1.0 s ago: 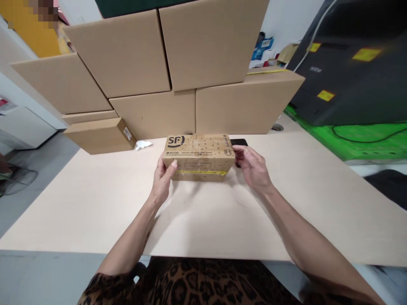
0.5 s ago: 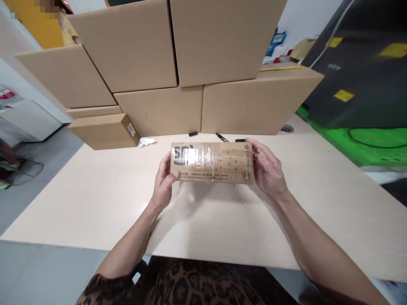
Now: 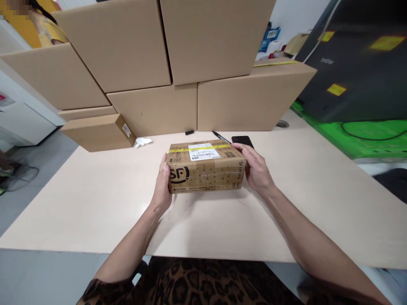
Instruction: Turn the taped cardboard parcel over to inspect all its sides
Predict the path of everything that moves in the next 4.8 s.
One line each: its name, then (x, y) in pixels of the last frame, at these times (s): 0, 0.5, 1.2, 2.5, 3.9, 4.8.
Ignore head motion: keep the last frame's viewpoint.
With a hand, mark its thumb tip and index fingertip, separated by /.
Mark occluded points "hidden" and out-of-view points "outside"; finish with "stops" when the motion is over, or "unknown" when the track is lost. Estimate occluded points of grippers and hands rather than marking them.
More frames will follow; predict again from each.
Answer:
SF cardboard parcel with yellow tape: (205, 167) (203, 160) (202, 158) (203, 154) (203, 158) (197, 158)
left hand: (165, 162)/(172, 153) (181, 169)/(172, 153) (158, 162)/(167, 153) (179, 169)/(173, 156) (164, 164)/(166, 155) (191, 185)/(184, 157)
right hand: (241, 147)/(232, 146) (236, 152)/(230, 142) (250, 149)/(240, 143) (240, 150)/(233, 143) (245, 150)/(237, 141) (231, 154)/(227, 147)

